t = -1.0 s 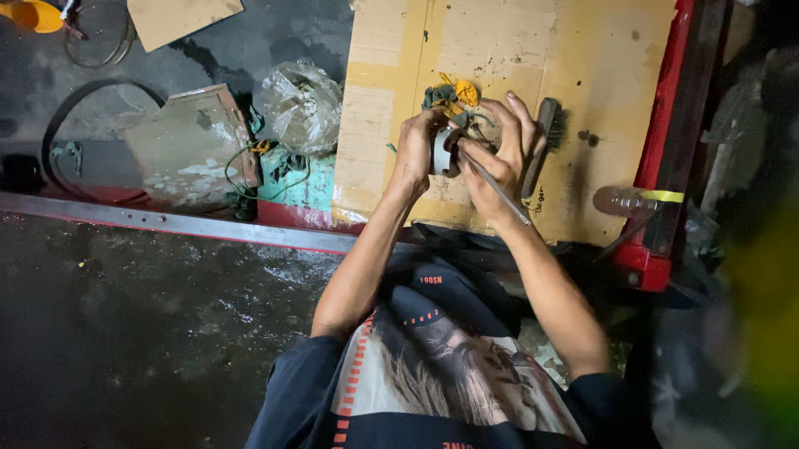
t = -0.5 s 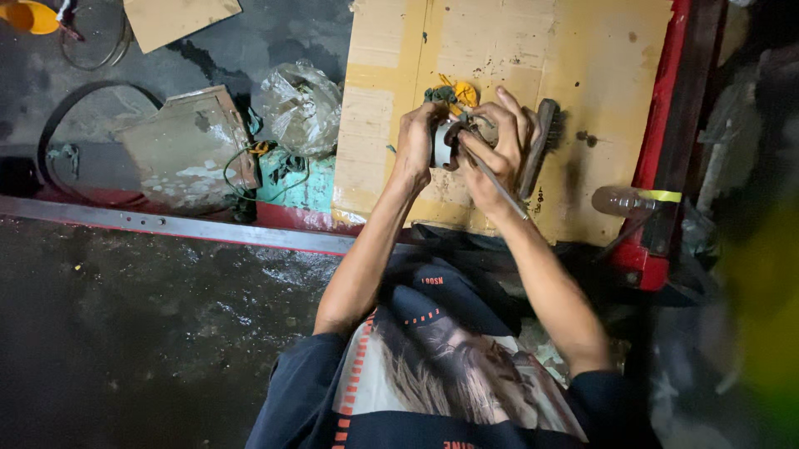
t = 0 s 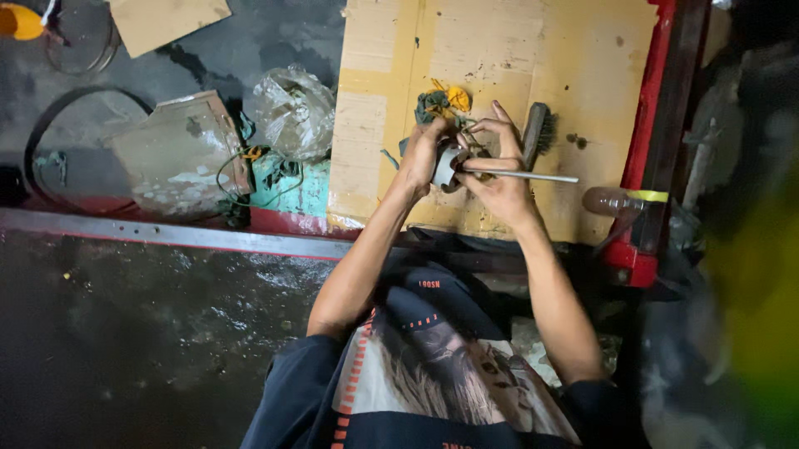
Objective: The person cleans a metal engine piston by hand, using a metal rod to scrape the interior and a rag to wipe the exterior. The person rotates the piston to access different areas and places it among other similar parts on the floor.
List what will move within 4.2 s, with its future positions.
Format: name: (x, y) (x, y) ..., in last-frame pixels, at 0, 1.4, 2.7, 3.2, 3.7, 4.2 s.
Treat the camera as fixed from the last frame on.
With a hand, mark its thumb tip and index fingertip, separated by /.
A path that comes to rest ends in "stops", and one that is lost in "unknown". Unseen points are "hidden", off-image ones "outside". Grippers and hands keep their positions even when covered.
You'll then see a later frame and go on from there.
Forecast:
metal engine piston: (449, 166) (436, 188) (419, 184) (451, 199) (461, 204) (449, 210)
thin metal rod: (522, 175) (528, 203) (528, 182) stops
left hand: (443, 116)/(462, 140) (428, 169)/(442, 163) (415, 158)/(433, 173) (447, 167)/(464, 179) (467, 176)/(475, 192) (462, 182)/(463, 202)
right hand: (457, 174)/(457, 165) (469, 215)/(474, 206) (485, 229)/(495, 228) (488, 222)/(499, 222) (480, 236)/(489, 224) (478, 260)/(464, 228)

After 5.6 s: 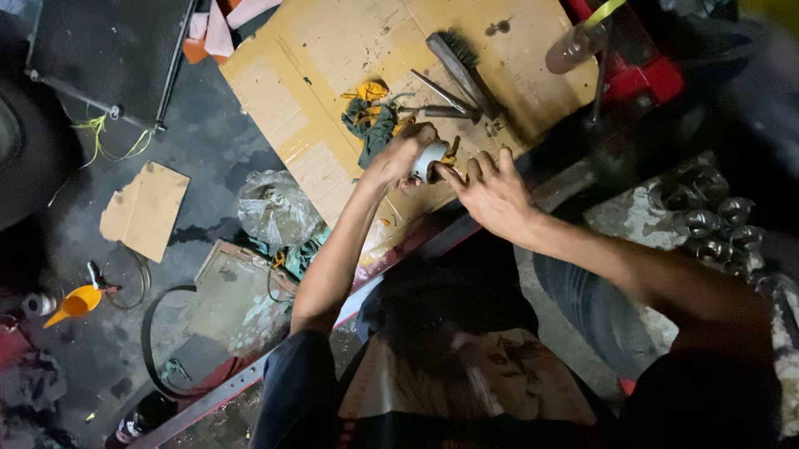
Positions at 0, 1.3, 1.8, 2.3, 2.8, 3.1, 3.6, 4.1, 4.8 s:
metal engine piston: (431, 162) (419, 153) (419, 157) (430, 172) (429, 156) (429, 159) (436, 196) (436, 181) (428, 166)
small yellow rag strip: (448, 156) (435, 147) (432, 150) (437, 153) (442, 155) (435, 140) (453, 162) (485, 159) (478, 163)
left hand: (432, 131)/(437, 141) (404, 124)/(413, 122) (398, 128)/(417, 132) (421, 143)/(435, 153) (412, 133)/(425, 132) (411, 137)/(416, 137) (417, 190)/(431, 169) (388, 164)/(419, 157) (395, 153)/(433, 152)
right hand: (474, 191)/(444, 162) (439, 172)/(434, 160) (442, 154)/(443, 147) (450, 179)/(434, 169) (458, 171)/(451, 157) (442, 176)/(433, 158) (463, 202)/(449, 185) (484, 171)/(482, 166) (472, 160)/(470, 157)

